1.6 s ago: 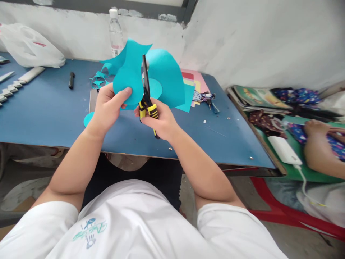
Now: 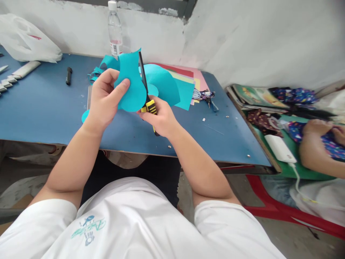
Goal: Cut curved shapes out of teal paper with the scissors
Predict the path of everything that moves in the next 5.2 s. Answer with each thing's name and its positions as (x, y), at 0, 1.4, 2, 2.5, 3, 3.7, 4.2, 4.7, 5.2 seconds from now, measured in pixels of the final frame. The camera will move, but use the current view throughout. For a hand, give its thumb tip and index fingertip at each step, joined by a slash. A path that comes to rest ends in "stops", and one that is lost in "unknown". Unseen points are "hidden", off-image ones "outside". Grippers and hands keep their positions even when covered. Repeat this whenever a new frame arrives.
left hand: (130, 80)/(119, 88) (134, 85)/(132, 96) (136, 85)/(133, 98) (136, 87)/(129, 96) (140, 86)/(133, 99) (144, 95)/(133, 105) (139, 85)/(134, 99) (134, 79)/(128, 96) (129, 78)/(120, 94)
right hand: (138, 115)/(138, 106) (140, 113)/(138, 104) (139, 114)/(139, 106) (138, 113)/(138, 105) (137, 114)/(139, 108) (137, 115)/(140, 114) (136, 114)/(139, 111) stops

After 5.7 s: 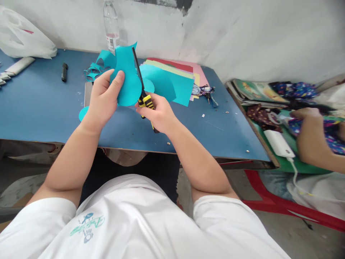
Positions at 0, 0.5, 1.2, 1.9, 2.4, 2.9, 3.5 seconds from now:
rounded teal paper piece: (127, 79) (126, 80) (127, 81) (126, 86) stops
left hand: (125, 72)/(119, 89) (126, 73)/(119, 90) (127, 73)/(119, 90) (128, 76)/(124, 88) (127, 78)/(121, 89) stops
right hand: (135, 109)/(138, 107) (135, 110)/(136, 106) (135, 109)/(135, 104) (134, 111)/(132, 99) (135, 112)/(132, 101) stops

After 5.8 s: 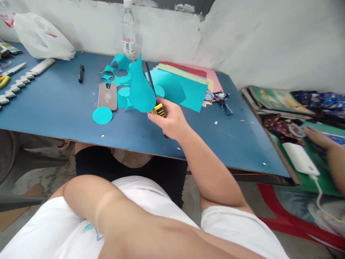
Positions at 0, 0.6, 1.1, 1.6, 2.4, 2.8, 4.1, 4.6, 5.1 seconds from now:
yellow and black scissors: (156, 103) (159, 102) (160, 103) (164, 97) (158, 98) (157, 99) (154, 99) (158, 100) (164, 96)
rounded teal paper piece: (141, 89) (143, 89) (144, 88) (150, 79) (141, 79) (141, 81) (135, 82) (143, 87) (150, 80)
right hand: (146, 116)/(147, 108) (147, 115)/(148, 108) (149, 114)/(148, 107) (150, 110)/(149, 103) (147, 111)/(148, 105) (147, 113)/(149, 108) (147, 114)/(149, 113) (148, 112)/(150, 111) (151, 109)/(152, 105)

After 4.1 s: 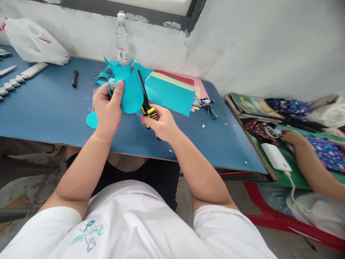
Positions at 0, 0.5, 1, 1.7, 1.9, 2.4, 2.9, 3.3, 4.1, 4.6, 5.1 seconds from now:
yellow and black scissors: (147, 104) (151, 105) (156, 102) (154, 104) (151, 104) (148, 103) (150, 101) (149, 101) stops
rounded teal paper piece: (129, 89) (137, 93) (143, 87) (141, 88) (138, 86) (132, 86) (133, 84) (132, 84) (131, 82) (126, 80) (128, 83)
left hand: (122, 79)/(115, 101) (118, 78)/(115, 92) (142, 96)/(146, 126) (143, 93)/(138, 97) (138, 88)/(134, 95) (122, 81)/(120, 103) (135, 89)/(128, 101) (134, 88)/(128, 103) (140, 91)/(129, 98) (135, 89)/(126, 93) (136, 87)/(128, 99)
right hand: (141, 119)/(143, 117) (141, 117)/(144, 115) (144, 113)/(146, 110) (143, 114)/(143, 110) stops

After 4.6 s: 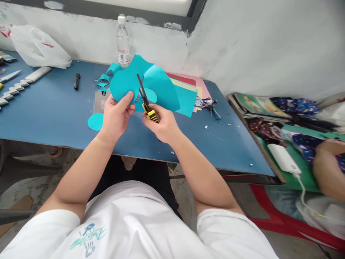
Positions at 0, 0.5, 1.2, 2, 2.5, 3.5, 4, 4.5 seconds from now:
rounded teal paper piece: (127, 82) (128, 86) (132, 90) (132, 90) (131, 91) stops
left hand: (136, 91)/(126, 95) (136, 90)/(128, 101) (135, 91)/(131, 108) (137, 93)/(129, 110) (137, 92)/(129, 108) (132, 91)/(124, 107) stops
right hand: (141, 119)/(142, 113) (142, 119)/(142, 112) (142, 119)/(144, 115) (143, 118)/(144, 116) (142, 118)/(144, 117) stops

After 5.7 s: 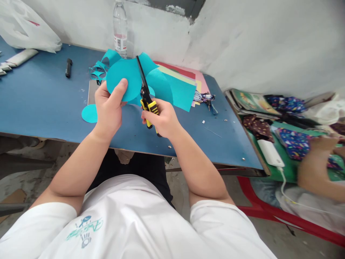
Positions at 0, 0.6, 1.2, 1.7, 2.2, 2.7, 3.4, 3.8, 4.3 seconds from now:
left hand: (128, 77)/(118, 95) (121, 74)/(115, 97) (118, 71)/(115, 96) (118, 72)/(114, 97) (126, 73)/(122, 99) (131, 78)/(118, 101) (131, 79)/(119, 101) (127, 77)/(117, 99) (118, 75)/(113, 99)

